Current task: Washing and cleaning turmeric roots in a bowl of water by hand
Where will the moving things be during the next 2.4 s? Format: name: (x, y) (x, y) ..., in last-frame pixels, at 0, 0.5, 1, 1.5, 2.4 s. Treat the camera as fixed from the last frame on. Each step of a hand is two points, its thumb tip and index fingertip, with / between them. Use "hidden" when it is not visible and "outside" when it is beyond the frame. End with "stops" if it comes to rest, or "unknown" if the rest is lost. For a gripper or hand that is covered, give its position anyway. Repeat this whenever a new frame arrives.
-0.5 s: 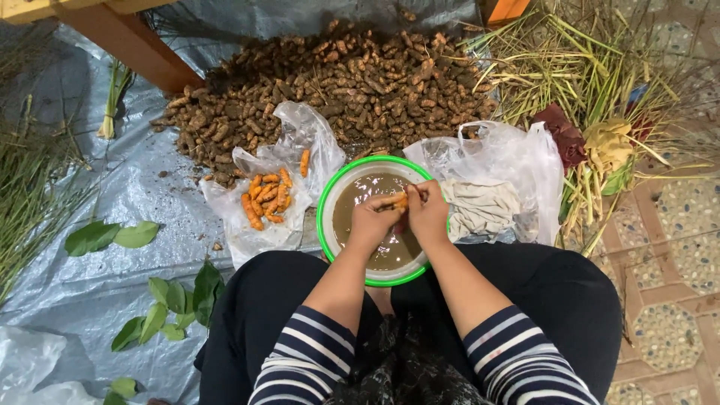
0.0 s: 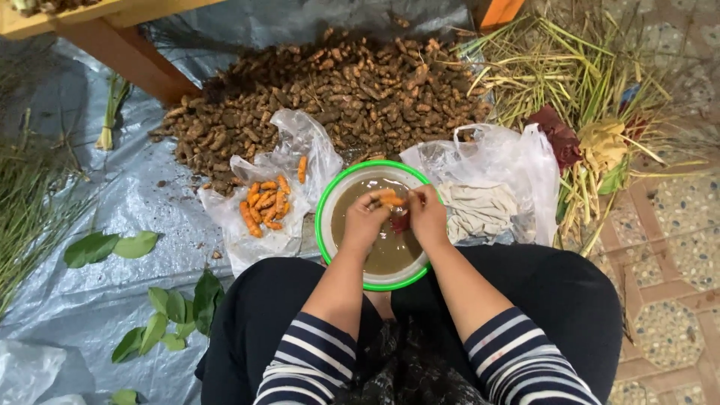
orange turmeric root: (390, 200) (377, 193) (384, 199) (391, 205) (373, 198)
small dark red scrubbing cloth: (401, 222) (412, 206) (392, 230) (398, 195) (408, 209)
left hand: (393, 209)/(389, 191) (385, 205)/(371, 178) (394, 217)/(398, 203) (394, 214)/(391, 198) (376, 205)/(370, 186)
right hand: (408, 195)/(410, 197) (398, 203)/(397, 199) (386, 202)/(382, 198) (397, 194)/(393, 184) (396, 213)/(396, 206)

